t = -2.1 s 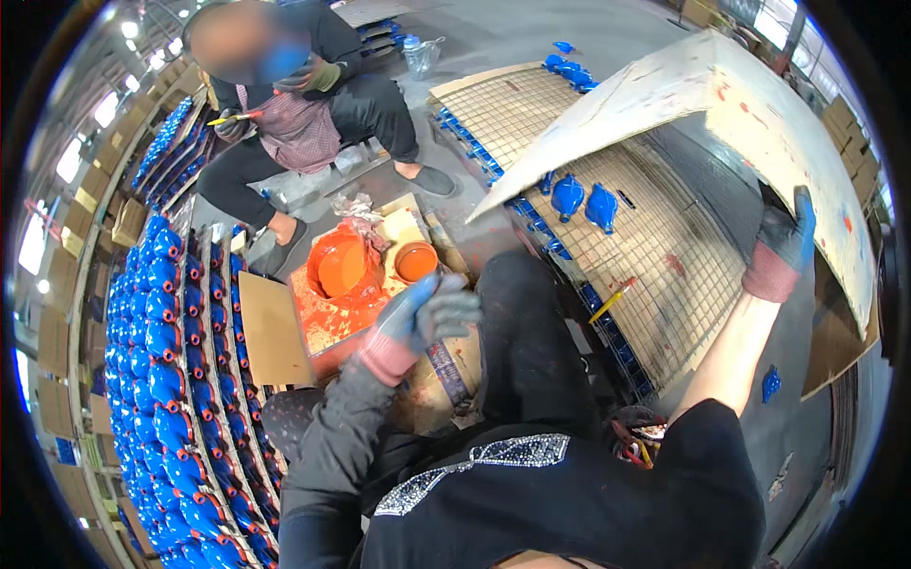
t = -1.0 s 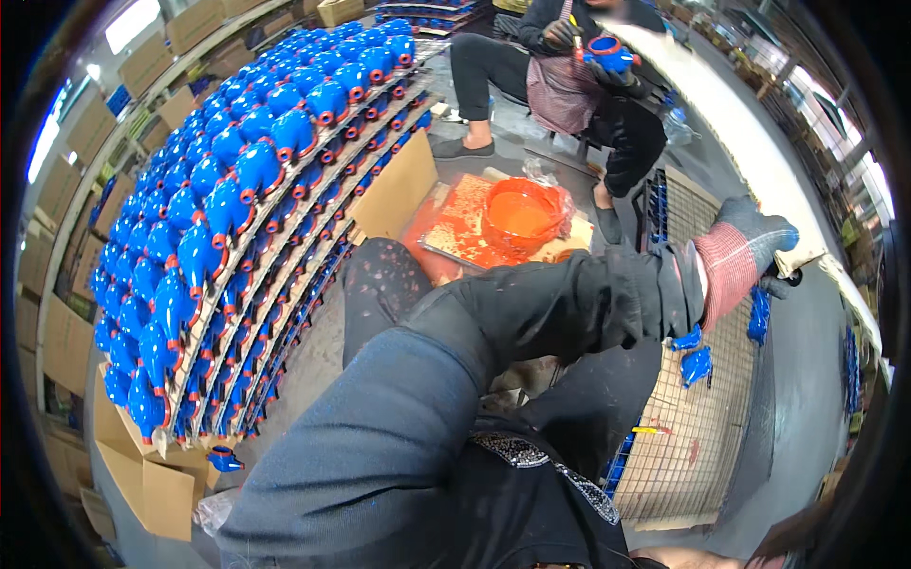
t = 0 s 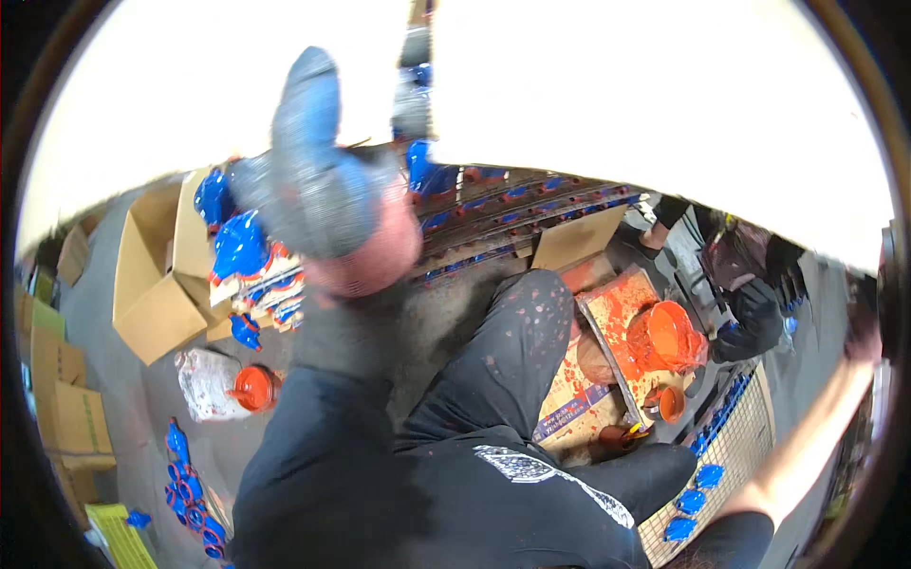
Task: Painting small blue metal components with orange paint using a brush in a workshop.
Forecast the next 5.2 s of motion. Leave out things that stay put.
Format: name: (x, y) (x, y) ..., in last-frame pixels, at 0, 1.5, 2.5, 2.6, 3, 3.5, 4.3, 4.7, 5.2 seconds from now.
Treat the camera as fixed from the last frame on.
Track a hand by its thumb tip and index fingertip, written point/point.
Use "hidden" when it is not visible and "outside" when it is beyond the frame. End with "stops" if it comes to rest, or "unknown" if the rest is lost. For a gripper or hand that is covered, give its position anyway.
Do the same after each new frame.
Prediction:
large pale cardboard sheet: (527, 85) (545, 69) (734, 197) stops
left hand: (360, 91)/(337, 65) (418, 168)/(430, 159) (583, 232)/(602, 242) (592, 244)/(608, 255) (598, 266)/(610, 276) (583, 260)/(594, 269) (586, 269)/(591, 279) stops

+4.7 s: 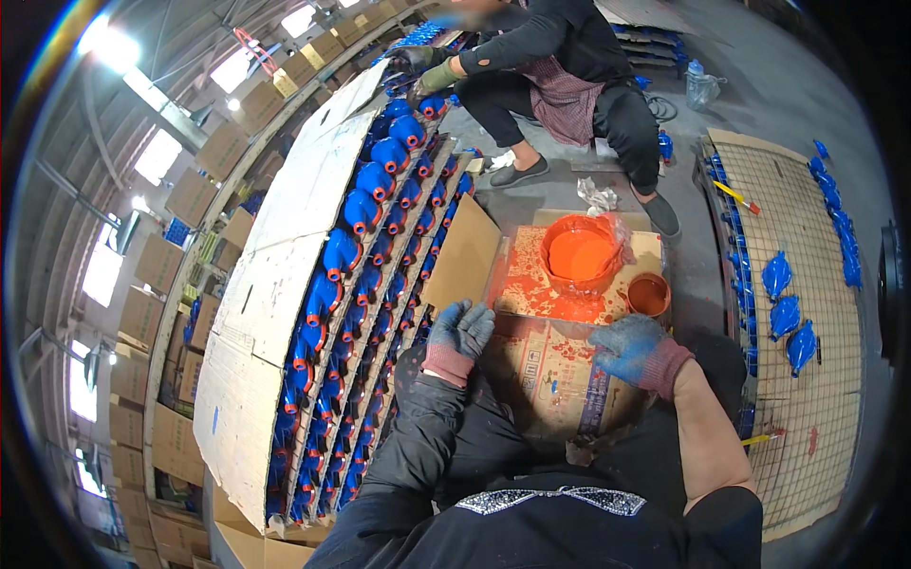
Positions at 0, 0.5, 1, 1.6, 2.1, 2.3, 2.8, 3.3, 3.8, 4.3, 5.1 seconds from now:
yellow-handled paintbrush: (760, 438) (760, 438) (760, 438) (760, 438) (760, 438) (760, 438) (760, 438) (758, 439) (747, 438) (797, 414) (806, 371)
left hand: (452, 305)/(467, 304) (455, 307)/(468, 304) (457, 307)/(472, 305) (453, 308)/(468, 303) (446, 306)/(462, 301) (445, 306)/(461, 301) (442, 306)/(458, 301) (439, 300)/(457, 297) (451, 297)/(469, 296) (480, 303)/(495, 304) (488, 295)/(504, 295)
right hand: (600, 357)/(598, 347) (600, 359)/(602, 351) (601, 362)/(601, 353) (597, 365)/(599, 355) (597, 360)/(593, 348) (595, 358)/(593, 347) (603, 345)/(603, 333) (770, 408)/(771, 401) (755, 437)/(753, 435) (795, 416)/(799, 409) (799, 371)/(806, 360)

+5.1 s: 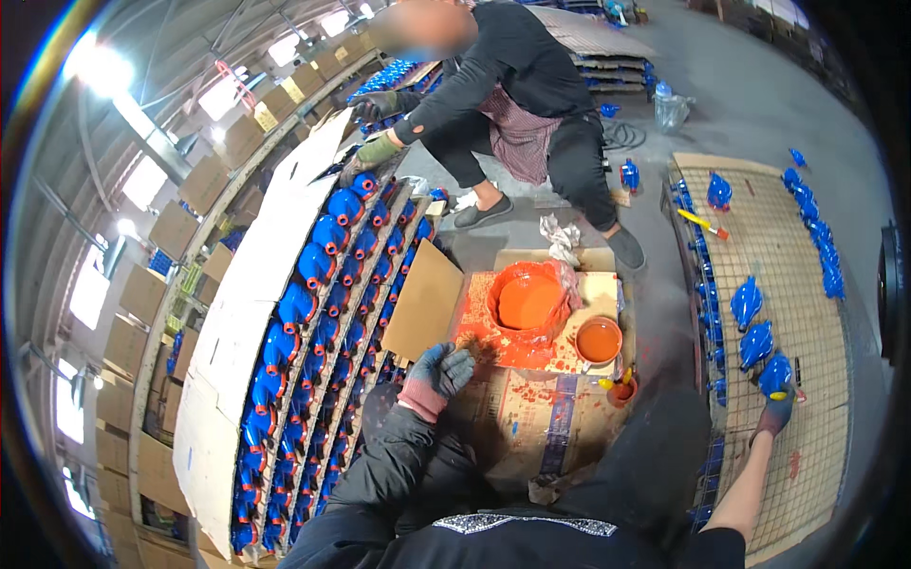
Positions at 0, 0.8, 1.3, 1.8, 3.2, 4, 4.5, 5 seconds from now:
yellow-handled paintbrush: (783, 395) (513, 299) (493, 283) (511, 299) (468, 294) (487, 278) (438, 343) (457, 324)
blue metal housing: (774, 374) (535, 355) (413, 257) (423, 255) (473, 285) (468, 296) (465, 295) (458, 291)
left hand: (436, 346)/(452, 345) (525, 353)/(562, 300) (328, 272)/(374, 241) (354, 269)/(392, 249) (450, 291)/(466, 272) (405, 293)/(463, 284) (414, 295)/(459, 282) (403, 296)/(448, 283)
right hand: (776, 394)/(784, 383) (569, 288)/(573, 267) (509, 290)/(516, 278) (529, 311)/(528, 298) (540, 296)/(545, 264) (561, 273)/(560, 246) (496, 335)/(460, 309) (517, 312)/(486, 285)

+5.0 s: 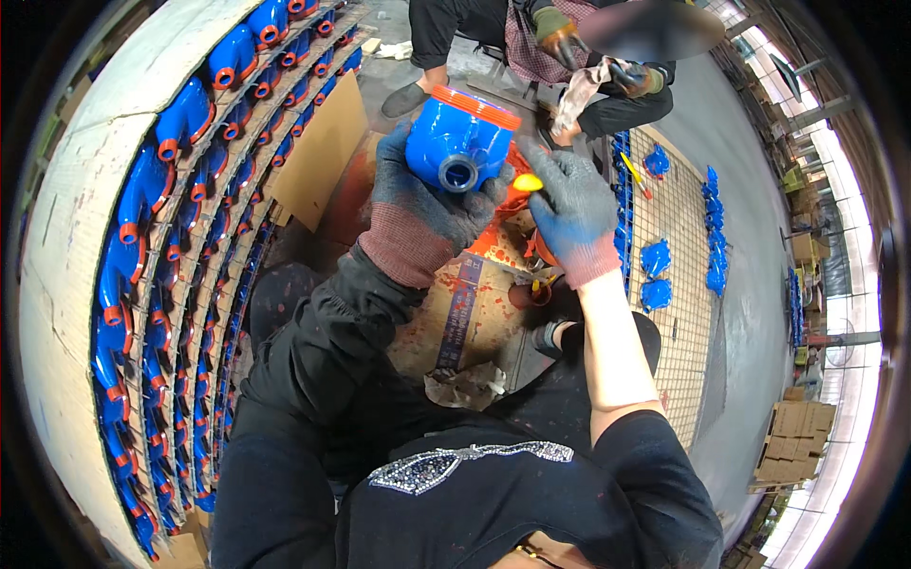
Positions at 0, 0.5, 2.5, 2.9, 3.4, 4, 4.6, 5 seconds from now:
yellow-handled paintbrush: (521, 188) (526, 168) (586, 176) (584, 170) (624, 150) (579, 178) (581, 170) (582, 160)
blue metal housing: (461, 141) (439, 141) (471, 202) (488, 171) (485, 185) (488, 197) (478, 195) (489, 190)
left hand: (404, 120)/(472, 126) (399, 110)/(451, 115) (434, 161)/(504, 168) (402, 129)/(480, 126) (452, 140)/(487, 143) (490, 230)/(480, 166) (426, 148)/(489, 150) (437, 150)/(503, 158)
right hand: (540, 193)/(524, 149) (519, 177)/(519, 163) (592, 199)/(597, 174) (581, 182)/(587, 160) (631, 167)/(636, 140) (566, 184)/(569, 165) (584, 195)/(598, 173) (581, 186)/(589, 160)

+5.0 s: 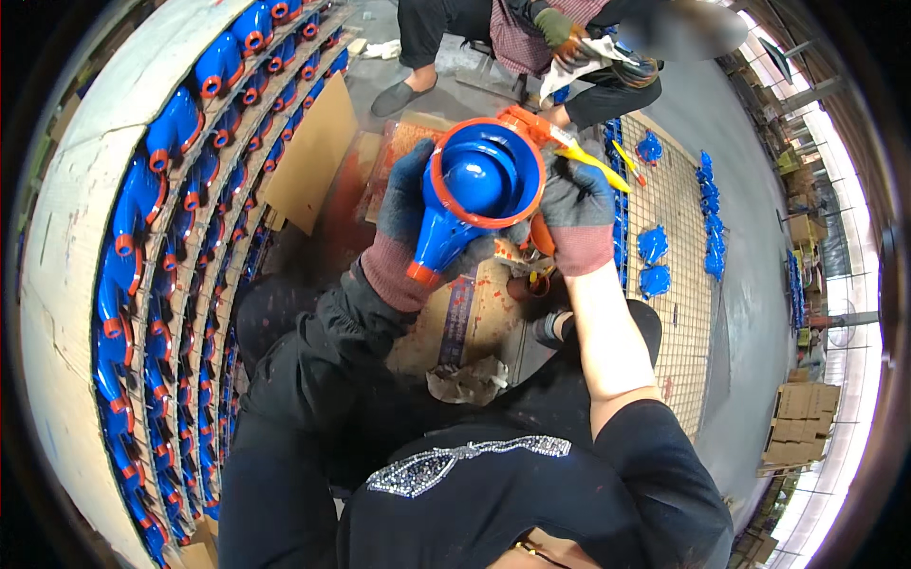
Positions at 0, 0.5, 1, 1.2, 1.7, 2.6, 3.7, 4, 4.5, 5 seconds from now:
large pale cardboard sheet: (83, 171) (83, 171) (83, 171) (83, 171) (83, 171) (83, 171) (140, 44) (151, 26) (140, 40) (158, 52)
yellow-handled paintbrush: (572, 148) (594, 170) (497, 282) (495, 261) (552, 240) (539, 181) (550, 251) (553, 258) (554, 274) (553, 264)
blue metal housing: (480, 182) (451, 140) (432, 130) (403, 114) (431, 22) outside outside stops
left hand: (425, 145)/(492, 150) (398, 114)/(451, 103) (382, 114)/(430, 97) (354, 102)/(401, 92) (411, 40)/(403, 25) outside (236, 10)/(220, 8) outside (255, 6)/(245, 6) (334, 3)/outside
right hand: (573, 174)/(580, 147) (606, 193)/(611, 171) (501, 297)/(484, 282) (510, 292)/(495, 277) (565, 273)/(553, 244) (562, 212)/(547, 187) (564, 279)/(550, 259) (567, 285)/(552, 266) (565, 298)/(549, 275) (565, 292)/(551, 271)

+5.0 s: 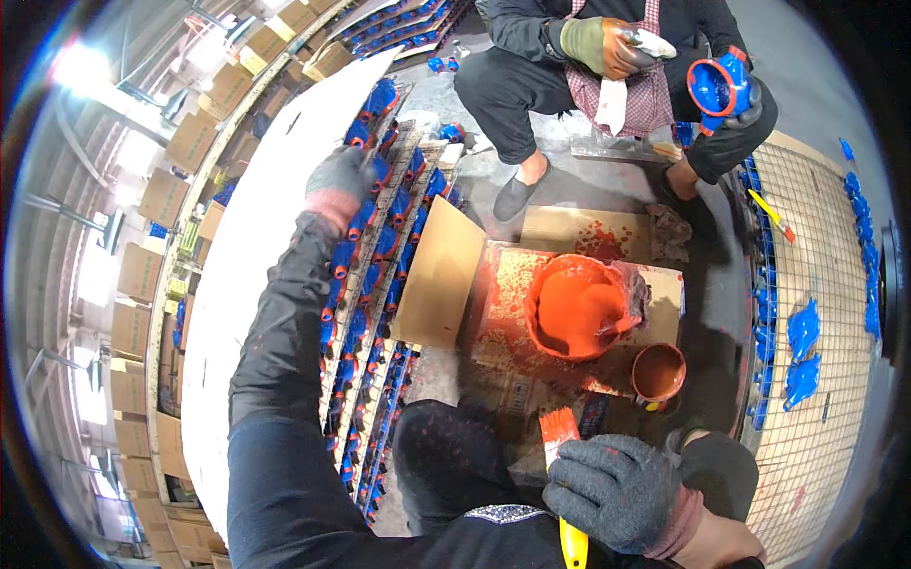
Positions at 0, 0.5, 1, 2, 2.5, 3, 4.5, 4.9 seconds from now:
large pale cardboard sheet: (249, 242) (249, 242) (249, 242) (249, 242) (232, 362) (224, 397) (421, 314) (421, 314)
yellow-handled paintbrush: (567, 484) (571, 440) (575, 434) (584, 490) (561, 443) (565, 423) (789, 476) (796, 406)
blue metal housing: (380, 97) (384, 92) (378, 87) (345, 122) hidden hidden hidden hidden
left hand: (370, 168)/(362, 162) (410, 106)/(387, 110) (384, 112)/(381, 105) (358, 388)/(346, 366) (261, 494)/(237, 484) (257, 507)/(250, 506) (638, 390)/(660, 370) (601, 349)/(619, 336)
right hand: (573, 511)/(552, 497) (571, 466)/(557, 447) (572, 462)/(562, 444) (575, 493)/(571, 478) (547, 445)/(537, 430) (555, 419)/(532, 406) (777, 468)/(784, 463) (789, 388)/(797, 392)

